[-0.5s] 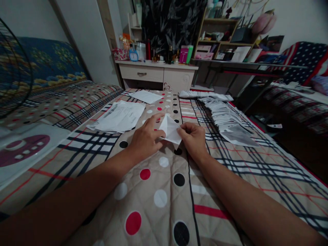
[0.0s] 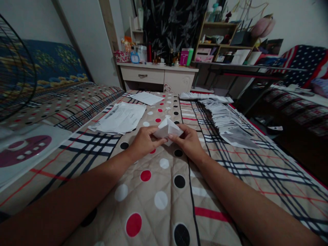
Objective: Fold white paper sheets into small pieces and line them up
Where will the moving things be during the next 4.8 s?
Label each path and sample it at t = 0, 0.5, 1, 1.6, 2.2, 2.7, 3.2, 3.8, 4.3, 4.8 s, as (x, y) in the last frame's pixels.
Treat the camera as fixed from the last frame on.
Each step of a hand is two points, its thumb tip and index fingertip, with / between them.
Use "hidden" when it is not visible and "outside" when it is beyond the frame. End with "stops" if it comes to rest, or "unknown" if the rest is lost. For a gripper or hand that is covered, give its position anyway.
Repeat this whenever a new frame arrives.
folded white paper sheet: (168, 129) (167, 135) (167, 140) (166, 140) (166, 140) (167, 140) (166, 143) (168, 135) (163, 135) (160, 139)
left hand: (166, 139)/(163, 138) (165, 132)/(162, 140) (169, 140)/(164, 142) (165, 137)/(166, 131) (165, 131)/(166, 132) (167, 133)/(167, 134) (168, 137)/(166, 129) (163, 133)/(161, 131) (156, 133)/(152, 133) unknown
right hand: (168, 135)/(169, 131) (169, 133)/(169, 137) (170, 133)/(172, 135) (171, 136)/(174, 139) (168, 133)/(174, 143) (171, 132)/(177, 140) (169, 133)/(171, 140) (182, 122)/(176, 126) (170, 132)/(165, 127) (167, 136)/(172, 138)

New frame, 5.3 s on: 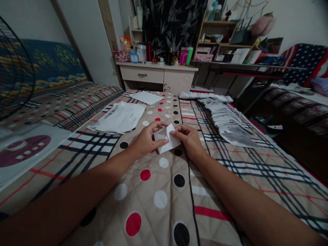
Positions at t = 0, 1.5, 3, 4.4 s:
left hand: (170, 141)/(168, 126) (168, 136)/(166, 128) (167, 128)/(164, 133) (165, 144)/(165, 126)
right hand: (170, 132)/(175, 133) (168, 130)/(172, 136) (165, 133)/(165, 140) (168, 136)/(172, 140)

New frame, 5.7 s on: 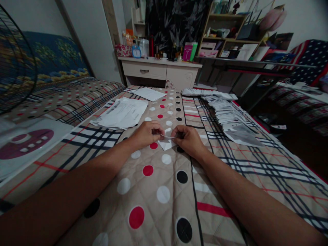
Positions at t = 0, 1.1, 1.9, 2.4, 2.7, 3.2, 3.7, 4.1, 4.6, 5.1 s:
folded white paper sheet: (167, 140) (166, 140) (165, 140) (164, 138) (167, 136) (166, 136) (168, 131) (171, 126) (172, 120) (170, 135)
left hand: (161, 137)/(164, 136) (159, 140)/(163, 141) (158, 142)/(162, 145) (164, 146)/(164, 129) (165, 146)/(163, 124) (164, 136)/(161, 139) (160, 129)/(159, 125) (169, 138)/(168, 134) (169, 128)/(164, 128) (167, 140)/(166, 134)
right hand: (175, 140)/(172, 138) (177, 142)/(170, 143) (178, 146)/(171, 150) (171, 144)/(170, 139) (167, 143)/(175, 132) (168, 137)/(172, 140) (176, 130)/(181, 127) (176, 130)/(181, 129) (178, 123)/(184, 116) (170, 137)/(170, 135)

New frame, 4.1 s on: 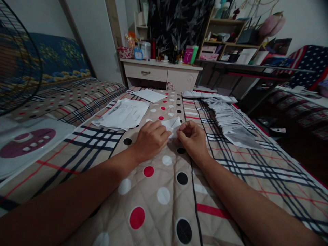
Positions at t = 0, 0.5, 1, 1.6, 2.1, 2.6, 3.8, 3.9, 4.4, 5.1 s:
folded white paper sheet: (172, 127) (173, 121) (170, 137) (171, 144) (172, 144) (175, 142) (167, 141) (166, 140) (170, 127) (170, 131)
left hand: (170, 139)/(169, 135) (169, 129)/(165, 129) (168, 141)/(167, 135) (164, 140)/(168, 143) (167, 144)/(168, 147) (170, 147)/(170, 149) (170, 134)/(165, 137) (168, 131)/(163, 134) (171, 133)/(166, 135) (166, 134)/(166, 136)
right hand: (177, 131)/(181, 130) (178, 125)/(185, 118) (171, 138)/(171, 137) (182, 143)/(175, 143) (182, 144)/(175, 147) (174, 146)/(174, 139) (171, 137)/(172, 141) (171, 139)/(172, 141) (175, 129)/(178, 133) (174, 130)/(172, 137)

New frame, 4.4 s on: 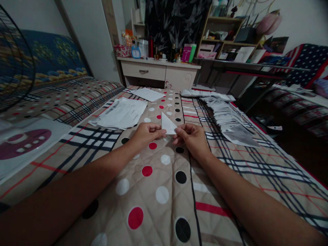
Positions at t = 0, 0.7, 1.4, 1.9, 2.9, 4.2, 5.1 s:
folded white paper sheet: (168, 126) (168, 130) (171, 134) (173, 137) (167, 137) (165, 130) (167, 133)
left hand: (169, 132)/(165, 134) (164, 133)/(165, 135) (166, 136)/(168, 125) (167, 143)/(173, 137) (171, 135)/(171, 131) (170, 129)/(167, 129) (166, 127)/(163, 132)
right hand: (173, 128)/(176, 132) (172, 129)/(170, 136) (167, 136)/(170, 138) (170, 139)/(171, 139) (167, 135)/(175, 139) (163, 134)/(168, 137) (168, 130)/(169, 141)

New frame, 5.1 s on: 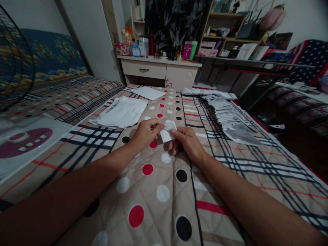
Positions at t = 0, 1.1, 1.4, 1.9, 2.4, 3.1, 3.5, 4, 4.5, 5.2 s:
folded white paper sheet: (168, 131) (168, 134) (169, 134) (168, 132) (167, 132) (169, 134) (170, 134) (171, 136) (178, 137) (180, 133)
left hand: (166, 126)/(164, 130) (169, 128)/(171, 132) (169, 130)/(173, 132) (153, 127)/(161, 129) (161, 137)/(160, 136) (166, 136)/(164, 134) (167, 135)/(168, 132) (164, 133)/(161, 135) (171, 141)/(166, 140) (167, 144)/(174, 146)
right hand: (169, 129)/(169, 140) (168, 131)/(172, 133) (172, 131)/(174, 134) (183, 131)/(179, 129) (174, 137)/(177, 136) (170, 136)/(176, 140) (168, 137)/(172, 132) (178, 130)/(179, 131) (183, 124)/(185, 123) (166, 151)/(171, 132)

